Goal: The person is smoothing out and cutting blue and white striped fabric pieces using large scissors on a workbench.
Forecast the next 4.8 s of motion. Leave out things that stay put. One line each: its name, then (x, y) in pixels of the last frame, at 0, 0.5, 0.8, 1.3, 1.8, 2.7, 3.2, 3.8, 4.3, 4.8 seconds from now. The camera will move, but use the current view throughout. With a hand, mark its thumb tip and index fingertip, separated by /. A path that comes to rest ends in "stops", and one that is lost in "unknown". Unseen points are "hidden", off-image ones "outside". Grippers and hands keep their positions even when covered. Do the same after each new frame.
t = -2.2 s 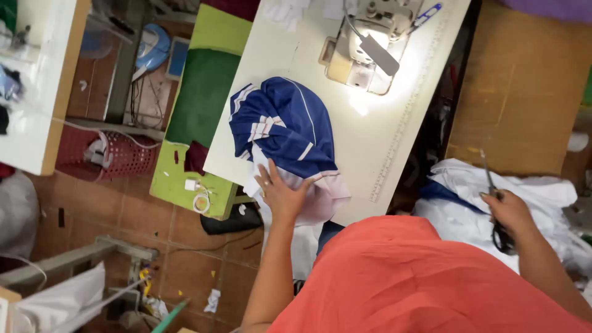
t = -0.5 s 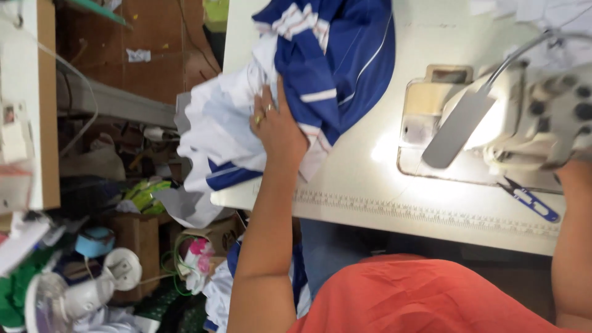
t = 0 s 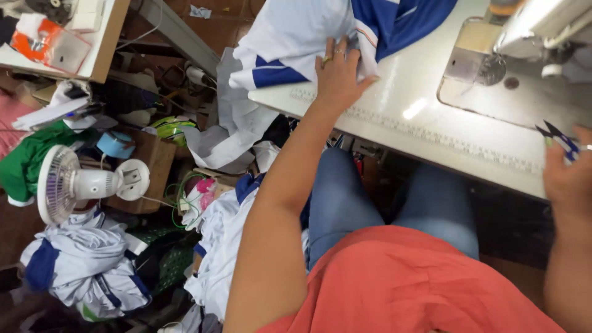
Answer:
bunch of blue and white striped fabric: (338, 32) (358, 66) (394, 85) (361, 94) (267, 162) (248, 242) (236, 219) stops
blue and white striped fabric panel: hidden hidden hidden hidden hidden (250, 214) (267, 175) (374, 94) (384, 86) (394, 85)
blue thread snips: (561, 141) (549, 146) (557, 147) (557, 147) (557, 147) (557, 147) (557, 147) (557, 147) (557, 147) (570, 124)
left hand: (370, 72)/(358, 52) (417, 166)/(418, 161) (444, 200)/(437, 192) (392, 42)/outside (292, 169)/(292, 161) (251, 263)/(212, 243) (80, 220)/(77, 196) (318, 8)/outside (343, 84)/(324, 47) (344, 84)/(324, 47)
right hand: (547, 147)/(569, 132) (544, 148)/(555, 136) (437, 137)/(440, 112) unknown

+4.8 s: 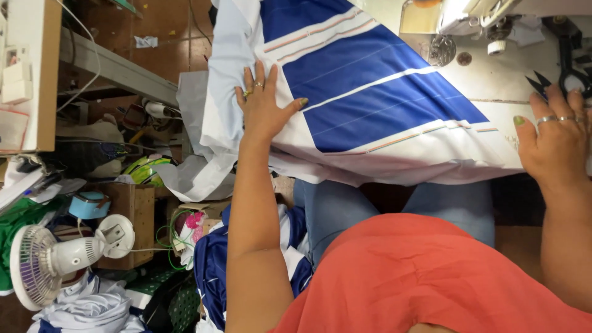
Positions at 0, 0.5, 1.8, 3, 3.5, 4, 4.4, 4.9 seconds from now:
blue and white striped fabric panel: (356, 88) (351, 94) (322, 91) hidden hidden (269, 64) (321, 78) (312, 126)
left hand: (304, 99)/(273, 65) (350, 136)/(328, 95) (330, 107)/(337, 110) unknown
right hand: (520, 122)/(531, 98) (521, 120)/(535, 100) (325, 174)/(320, 148) unknown

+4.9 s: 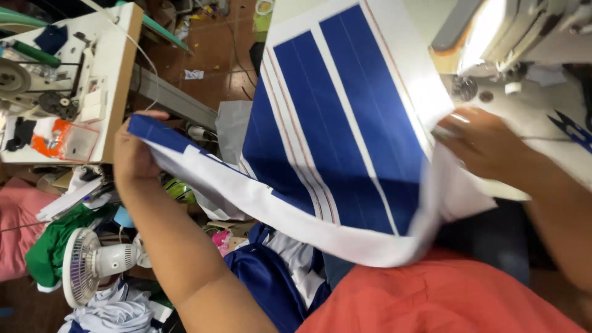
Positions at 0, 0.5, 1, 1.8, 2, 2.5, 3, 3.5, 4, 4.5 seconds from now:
blue and white striped fabric panel: (338, 143) (315, 128) (351, 134) (353, 137) (344, 136) (334, 141) (330, 144) (339, 141) (346, 138) (344, 131)
left hand: (149, 122)/(162, 121) (130, 122)/(113, 115) (313, 90)/(302, 66) (293, 222)/(296, 219) (227, 163)/(229, 165) (242, 121)/(244, 121) (218, 138)/(217, 139) (236, 120)/(233, 129) (230, 114)/(232, 123) (304, 109)/(279, 90)
right hand: (450, 145)/(465, 147) (432, 115)/(427, 110) (463, 138)/(451, 140) (437, 87)/(435, 88) (433, 78)/(429, 73) (394, 75)/(382, 65) (381, 73)/(358, 59) (423, 73)/(407, 62) (415, 60)/(405, 52) (395, 66)/(391, 55)

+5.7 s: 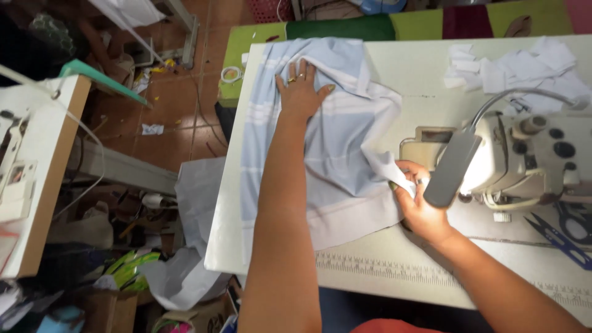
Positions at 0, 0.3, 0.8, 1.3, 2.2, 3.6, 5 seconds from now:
blue and white striped fabric panel: (324, 143) (329, 131) (314, 153) (317, 179) (333, 206) (344, 213) (336, 217)
left hand: (331, 86)/(312, 66) (330, 61)/(309, 44) (290, 158)/(265, 135) (279, 172)/(257, 147) (323, 264)/(312, 236) (302, 291)/(322, 287) (235, 295)/(227, 303)
right hand: (396, 188)/(400, 170) (398, 175)/(391, 164) (400, 207)/(394, 198) (419, 209)/(412, 203) (437, 269)/(432, 266) (465, 257)/(457, 254) (450, 287)/(455, 300)

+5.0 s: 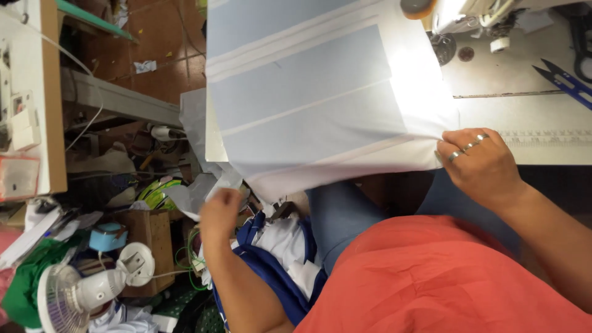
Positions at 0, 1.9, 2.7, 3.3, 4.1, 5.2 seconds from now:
large black scissors: (580, 37) (556, 175) (480, 206) (463, 202) (444, 182) (460, 205)
blue and white striped fabric panel: (324, 93) (322, 78) (324, 88) (326, 94) (315, 87) (312, 86)
left hand: (236, 184)/(231, 194) (297, 38)/(275, 15) (301, 39)/(275, 18) (311, 55)/(284, 34) (332, 88)/(297, 63) (287, 92)/(289, 89)
right hand: (442, 143)/(447, 154) outside/(566, 197) (499, 258)/(491, 212) (469, 239)/(469, 215) (451, 214)/(446, 194) (468, 230)/(466, 229)

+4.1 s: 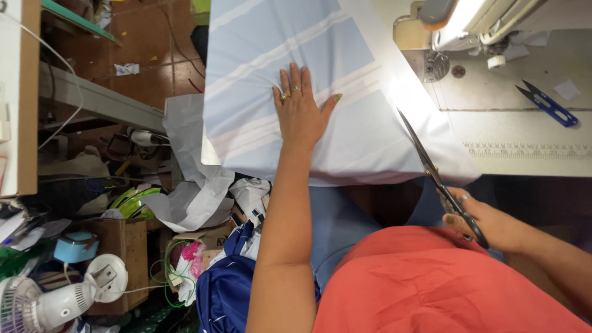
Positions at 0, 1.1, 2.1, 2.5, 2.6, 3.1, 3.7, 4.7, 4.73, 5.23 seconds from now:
large black scissors: (442, 187) (457, 208) (433, 189) (429, 190) (427, 188) (428, 186) (426, 181) (420, 176) (419, 175) (417, 168)
blue and white striped fabric panel: (319, 93) (315, 92) (316, 103) (309, 102) (308, 107) (309, 103) (311, 105) (313, 117) (312, 118) (316, 126)
left hand: (337, 95)/(303, 68) (290, 97)/(293, 94) (307, 125)/(311, 124) (314, 100)/(285, 71) (319, 106)/(288, 76) (335, 121)/(302, 89) (349, 152)/(317, 117) (295, 147)/(250, 128) (296, 149)/(250, 129) (278, 151)/(248, 141)
right hand: (446, 219)/(440, 201) (462, 234)/(460, 234) (433, 217)/(434, 203) (432, 220)/(427, 201) (430, 220)/(425, 203) (428, 216)/(429, 202) (431, 205)/(427, 210) (421, 194)/(411, 193) (421, 196)/(412, 194) (432, 182)/(405, 183)

